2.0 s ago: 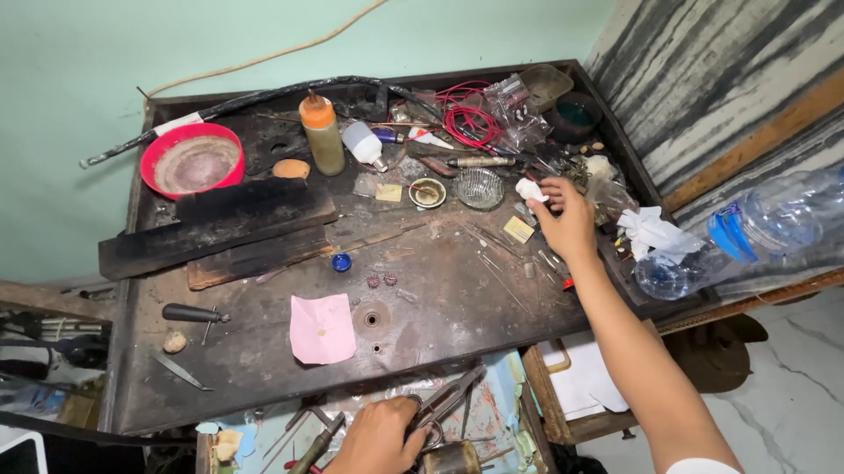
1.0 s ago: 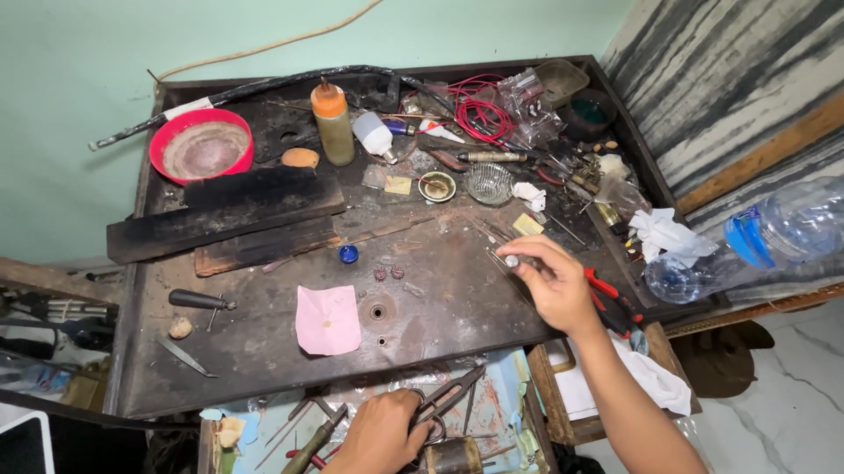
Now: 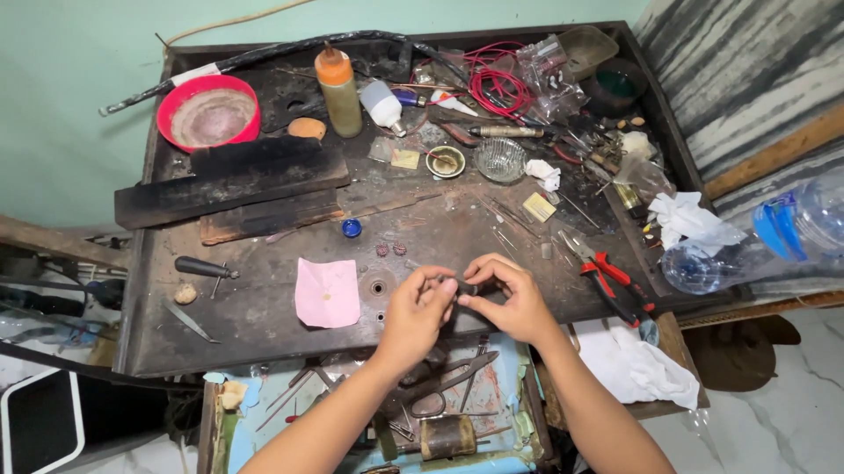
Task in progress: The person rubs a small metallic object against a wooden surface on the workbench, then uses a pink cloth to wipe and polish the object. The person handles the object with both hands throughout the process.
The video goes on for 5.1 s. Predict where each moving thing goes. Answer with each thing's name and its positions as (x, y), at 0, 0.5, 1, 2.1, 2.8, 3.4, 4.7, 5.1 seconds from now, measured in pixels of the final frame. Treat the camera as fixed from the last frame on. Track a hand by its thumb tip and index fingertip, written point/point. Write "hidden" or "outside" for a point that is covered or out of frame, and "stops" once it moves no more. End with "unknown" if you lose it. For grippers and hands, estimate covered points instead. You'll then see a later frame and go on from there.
left hand: (449, 284)/(453, 275) (468, 275)/(469, 279) (473, 286)/(473, 280) (467, 284)/(463, 281) (473, 300)/(470, 299) (469, 302)/(459, 307) stops
right hand: (461, 300)/(470, 285) (470, 290)/(472, 264) (469, 297)/(467, 272) (473, 291)/(465, 275) (478, 296)/(462, 271) (493, 272)/(490, 262) stops

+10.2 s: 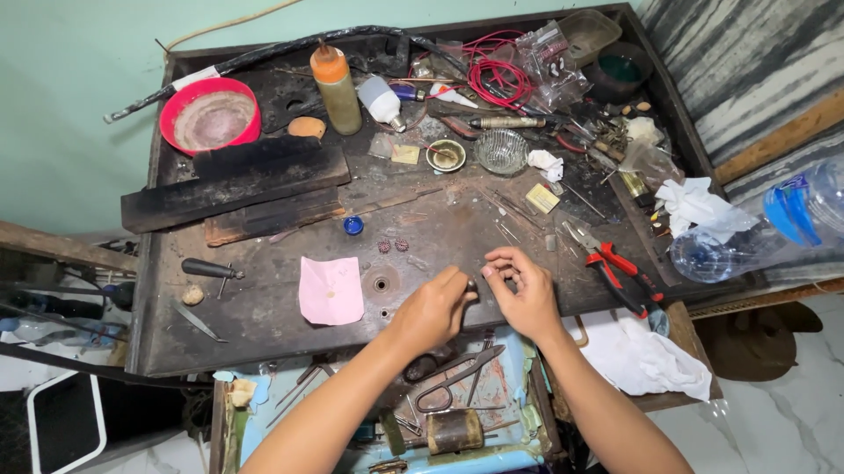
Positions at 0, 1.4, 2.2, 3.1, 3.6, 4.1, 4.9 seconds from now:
right hand: (488, 270)/(487, 259) (490, 270)/(488, 260) (489, 271)/(487, 259) (489, 270)/(487, 260) (488, 270)/(491, 260) (502, 261)/(501, 263) (501, 262)/(499, 263)

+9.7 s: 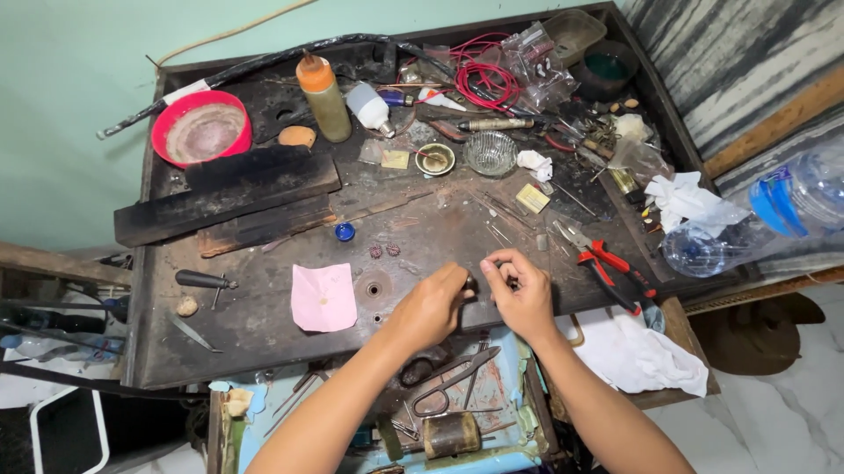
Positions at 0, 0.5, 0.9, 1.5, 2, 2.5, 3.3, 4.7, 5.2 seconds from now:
short dark metal rod: (468, 283) (454, 286) (455, 290) (453, 293) (461, 300) (454, 295) (460, 285) (467, 294) (468, 296)
left hand: (466, 293)/(461, 298) (456, 296)/(452, 297) (456, 299)/(453, 300) (458, 300)/(457, 300) (458, 307)/(459, 309) (459, 303)/(459, 300) (466, 295)/(460, 296) (470, 302)/(463, 302) (467, 304)/(463, 306)

